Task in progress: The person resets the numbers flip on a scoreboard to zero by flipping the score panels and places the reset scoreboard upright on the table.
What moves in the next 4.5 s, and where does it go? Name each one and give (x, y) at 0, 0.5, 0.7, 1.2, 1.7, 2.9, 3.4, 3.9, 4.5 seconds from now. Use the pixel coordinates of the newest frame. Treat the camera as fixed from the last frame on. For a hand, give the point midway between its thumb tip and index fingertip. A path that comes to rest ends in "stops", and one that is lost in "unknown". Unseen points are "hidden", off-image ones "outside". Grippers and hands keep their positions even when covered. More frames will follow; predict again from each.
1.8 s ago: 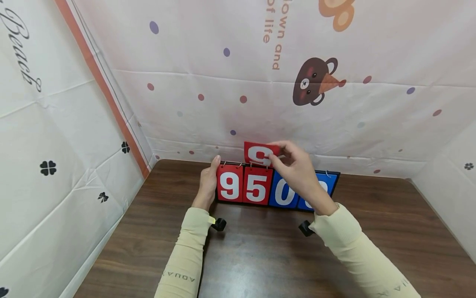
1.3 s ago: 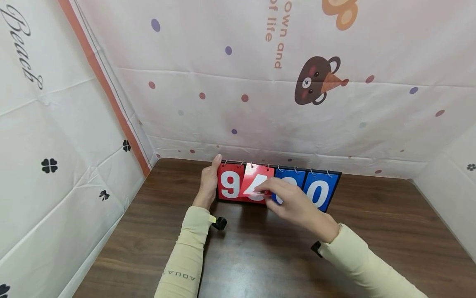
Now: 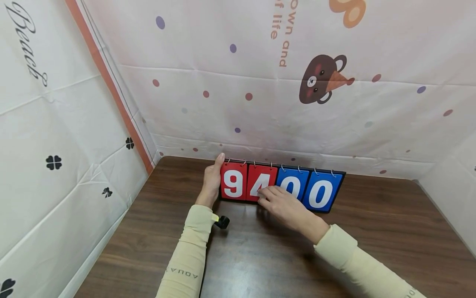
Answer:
right hand: (265, 209) (260, 205) (255, 198) (254, 160) (261, 147) unknown

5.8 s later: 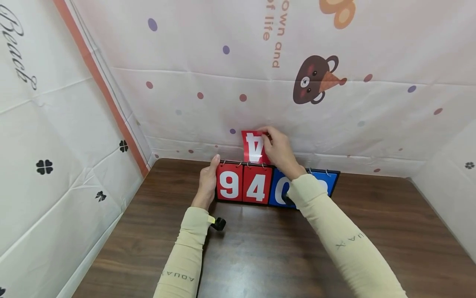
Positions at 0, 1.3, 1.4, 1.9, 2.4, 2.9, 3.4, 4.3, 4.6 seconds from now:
red number 3 flip card: (255, 147) (258, 149) (258, 150) (251, 168) (255, 181) (255, 187) stops
right hand: (261, 133) (269, 140) (268, 143) (259, 171) (257, 198) (257, 210) (258, 210) (256, 209) (250, 191)

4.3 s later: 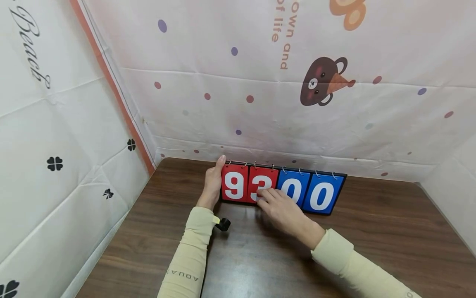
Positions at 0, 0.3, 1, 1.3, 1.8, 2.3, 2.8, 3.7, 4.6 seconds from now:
right hand: (262, 210) (256, 192) (257, 154) (254, 156) (254, 157) unknown

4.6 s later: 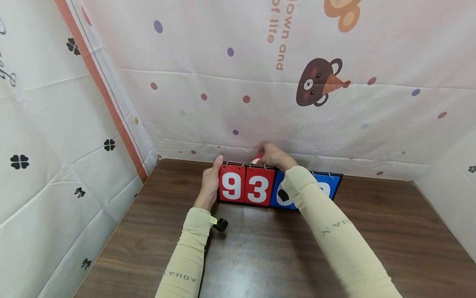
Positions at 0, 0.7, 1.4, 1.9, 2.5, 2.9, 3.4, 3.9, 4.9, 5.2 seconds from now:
red number 2 flip card: (257, 158) (251, 151) (259, 141) (263, 147) (265, 168) (260, 181) (259, 188) stops
right hand: (259, 157) (256, 145) (265, 130) (269, 137) (268, 171) (264, 198) (260, 209) (260, 210) (258, 210) (254, 198)

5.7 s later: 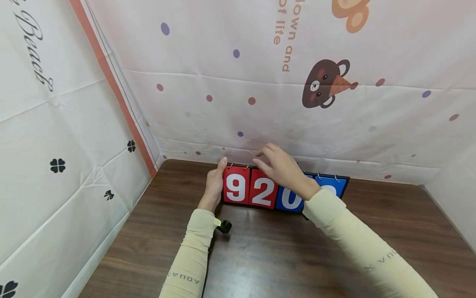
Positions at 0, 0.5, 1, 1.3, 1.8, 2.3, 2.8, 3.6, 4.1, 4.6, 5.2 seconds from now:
red number 1 flip card: hidden hidden hidden hidden hidden hidden (264, 162) (262, 158) (263, 154) (263, 150) (263, 159)
right hand: (256, 161) (259, 160) (264, 167) (265, 170) unknown

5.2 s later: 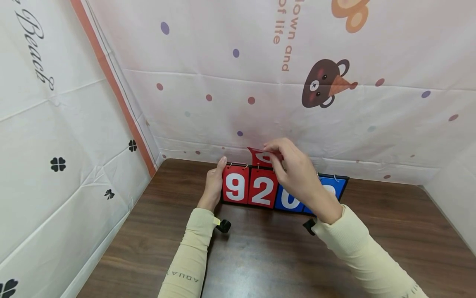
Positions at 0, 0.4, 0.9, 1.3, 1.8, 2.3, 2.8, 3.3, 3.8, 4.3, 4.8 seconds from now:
red number 1 flip card: (263, 158) (259, 171) (262, 184) (262, 189) stops
right hand: (268, 154) (266, 180) (262, 205) (261, 212) (264, 210) (261, 210) (256, 203) (249, 164) (249, 163) (262, 164) (259, 168)

